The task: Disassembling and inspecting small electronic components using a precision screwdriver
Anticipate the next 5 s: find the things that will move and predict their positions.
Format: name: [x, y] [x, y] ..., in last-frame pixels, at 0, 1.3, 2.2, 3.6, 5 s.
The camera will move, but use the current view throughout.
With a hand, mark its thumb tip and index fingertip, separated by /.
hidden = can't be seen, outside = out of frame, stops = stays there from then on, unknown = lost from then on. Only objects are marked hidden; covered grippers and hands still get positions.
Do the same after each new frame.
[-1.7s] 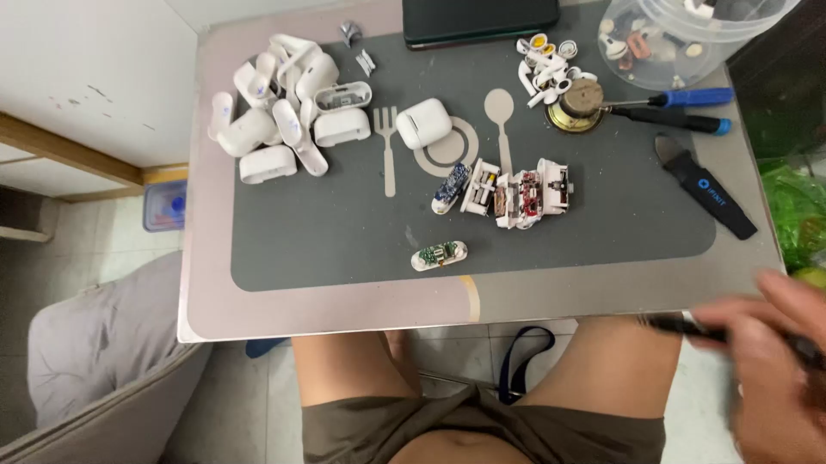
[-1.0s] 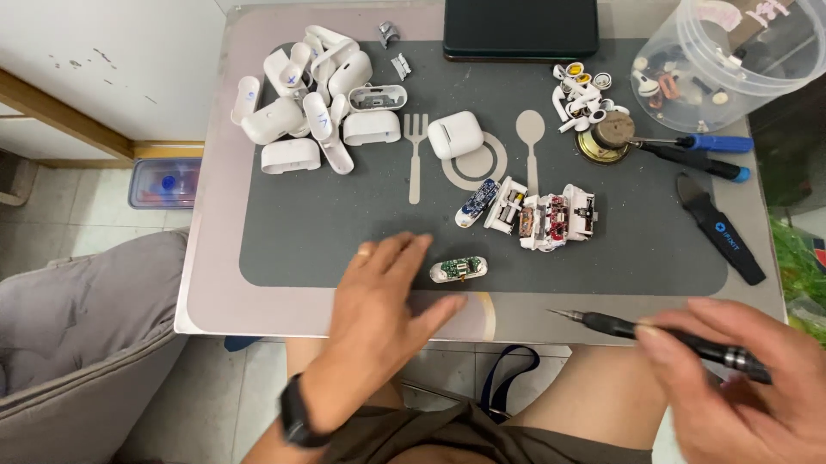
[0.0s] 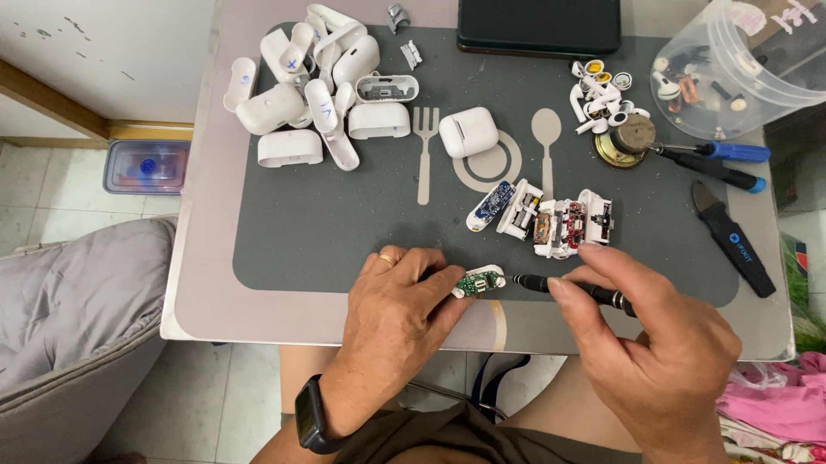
black precision screwdriver: [574, 290] [558, 285] [548, 262] [529, 254] [522, 260]
right hand: [563, 271]/[594, 252] [547, 269]/[565, 252] [541, 254]/[530, 230] [519, 247]/[487, 219] [523, 253]/[485, 221]

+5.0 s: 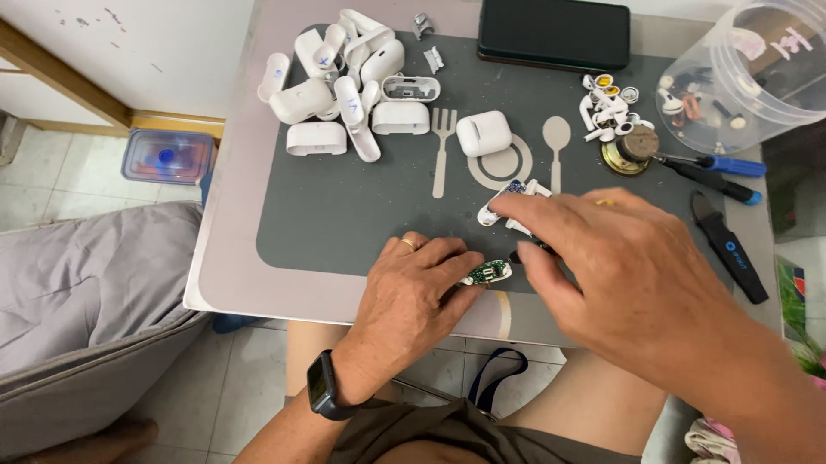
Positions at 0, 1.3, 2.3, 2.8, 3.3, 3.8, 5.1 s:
right hand: [536, 240]/[503, 209] [519, 262]/[489, 209] [531, 259]/[493, 203] [538, 255]/[504, 203] [529, 249]/[502, 204] [525, 257]/[499, 215] [533, 258]/[496, 213]

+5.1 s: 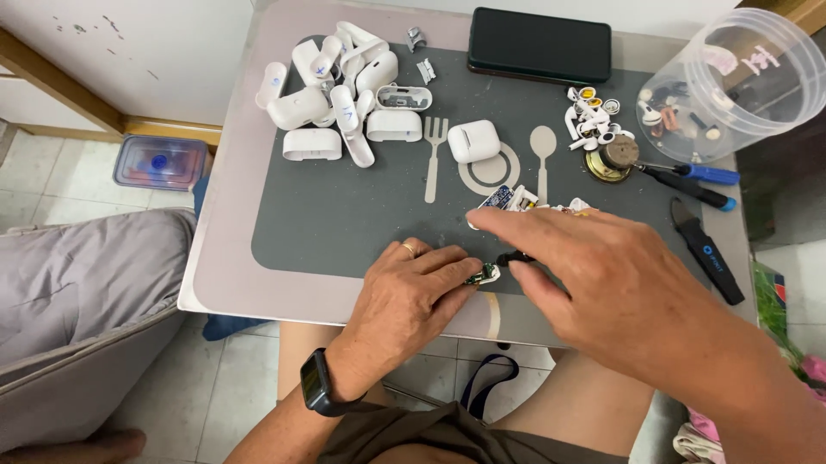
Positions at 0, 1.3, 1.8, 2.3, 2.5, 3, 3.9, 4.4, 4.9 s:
black precision screwdriver: [516, 258] [530, 247] [537, 255] [536, 252] [558, 255] [611, 261] [605, 295] [603, 288] [602, 309]
closed white earbud charging case: [474, 140] [474, 140] [474, 140] [474, 140] [474, 140] [474, 140] [496, 114] [509, 98] [488, 99]
left hand: [472, 287]/[479, 262] [472, 286]/[478, 263] [479, 286]/[479, 260] [489, 271]/[494, 261] [486, 267]/[482, 283] [490, 268]/[488, 281] [504, 143]/[493, 152] [498, 134]/[514, 112] [477, 289]/[474, 266]
right hand: [517, 258]/[483, 216] [517, 253]/[492, 207] [520, 256]/[496, 209] [518, 253]/[501, 203] [517, 257]/[498, 206] [623, 263]/[624, 213] [623, 293]/[621, 261] [634, 290]/[629, 260] [631, 292]/[633, 263]

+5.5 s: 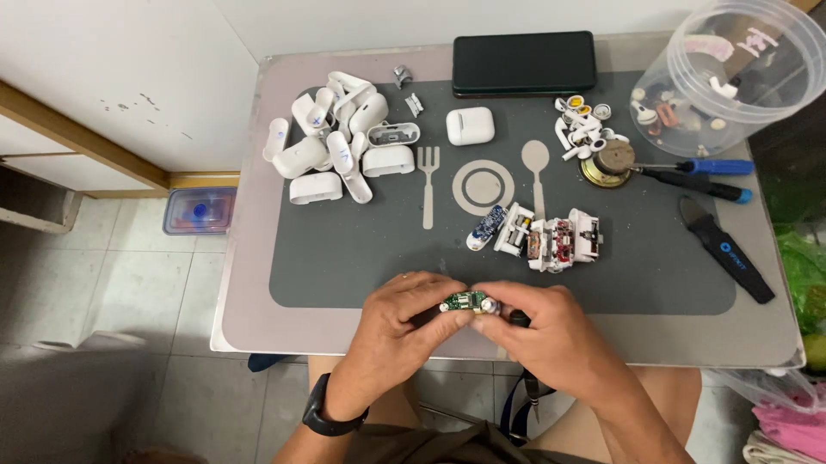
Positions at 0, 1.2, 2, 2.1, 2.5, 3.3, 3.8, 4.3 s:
black precision screwdriver: [527, 367] [540, 351] [535, 361] [537, 362] [531, 365] [537, 354] [525, 317] hidden
small green circuit board: [465, 302] [349, 142] stops
white plastic inner housing: [472, 305] [491, 307] [493, 306] [495, 309] [494, 316] [462, 296] [457, 305] [452, 310]
small silver battery with yellow tape: hidden [493, 305] [478, 304] [478, 310] [474, 324] [461, 317] [453, 312] hidden
left hand: [472, 317]/[473, 296] [394, 213]/[395, 224] [483, 316]/[490, 304] [485, 321]/[490, 310] [471, 324]/[488, 309] [439, 304]/[469, 291] [457, 321]/[463, 283] [454, 318]/[467, 284]
right hand: [480, 322]/[473, 308] [501, 321]/[491, 294] [491, 326]/[492, 311] [492, 327]/[490, 308] [496, 327]/[485, 307] [509, 309]/[509, 273] [536, 285]/[543, 272] [451, 261]/[451, 251]

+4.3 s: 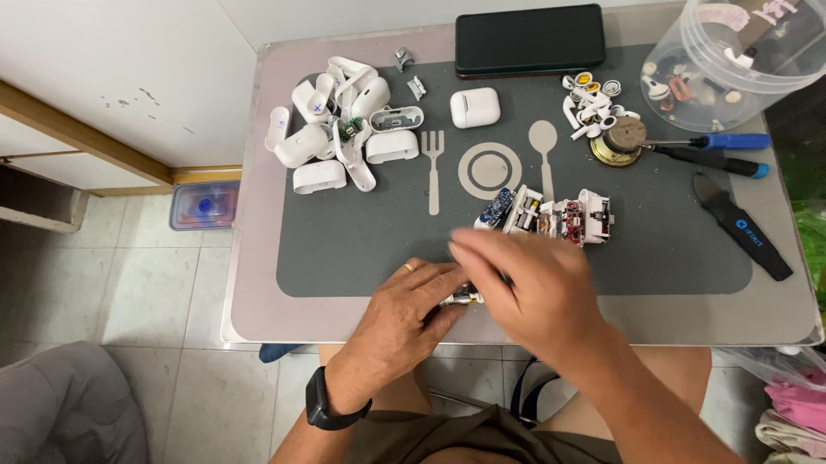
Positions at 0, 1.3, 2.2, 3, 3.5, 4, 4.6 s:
black precision screwdriver: hidden [522, 315] [547, 311] [565, 314] [566, 315] [566, 316] [553, 316]
white plastic inner housing: [462, 295] [468, 280] [450, 268] [443, 259] [438, 246] [438, 263] [344, 132]
left hand: [464, 303]/[476, 268] [451, 302]/[461, 277] [464, 326]/[451, 297] [433, 279]/[437, 247] [428, 262]/[429, 239] [429, 279]/[434, 253] [347, 140]/[342, 124]
right hand: [460, 244]/[460, 234] [478, 285]/[501, 317] [521, 280]/[508, 304] [567, 272]/[519, 300] [578, 275]/[520, 300] stops

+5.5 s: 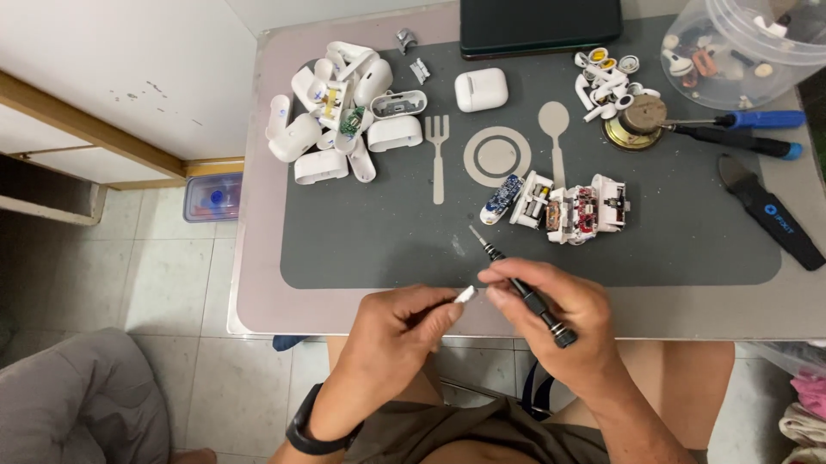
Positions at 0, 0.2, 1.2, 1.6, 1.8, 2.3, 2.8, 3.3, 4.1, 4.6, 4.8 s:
black precision screwdriver: [524, 290] [526, 295] [528, 289] [530, 288] [528, 288] [530, 288] [557, 283] [552, 298] [542, 320] [534, 326] [534, 330]
left hand: [459, 309]/[466, 299] [459, 306]/[467, 318] [478, 312]/[479, 300] [481, 308]/[477, 292] [481, 310]/[474, 300] [480, 312]/[472, 302] [467, 305]/[454, 289] [458, 303]/[453, 298] stops
right hand: [492, 295]/[492, 270] [490, 299]/[488, 281] [494, 293]/[495, 276] [495, 292]/[498, 273] [494, 292]/[497, 273] [496, 292]/[497, 273] [557, 275]/[534, 249] [519, 289]/[510, 278] [501, 309]/[503, 297] [490, 314]/[493, 312] [490, 315]/[493, 312]

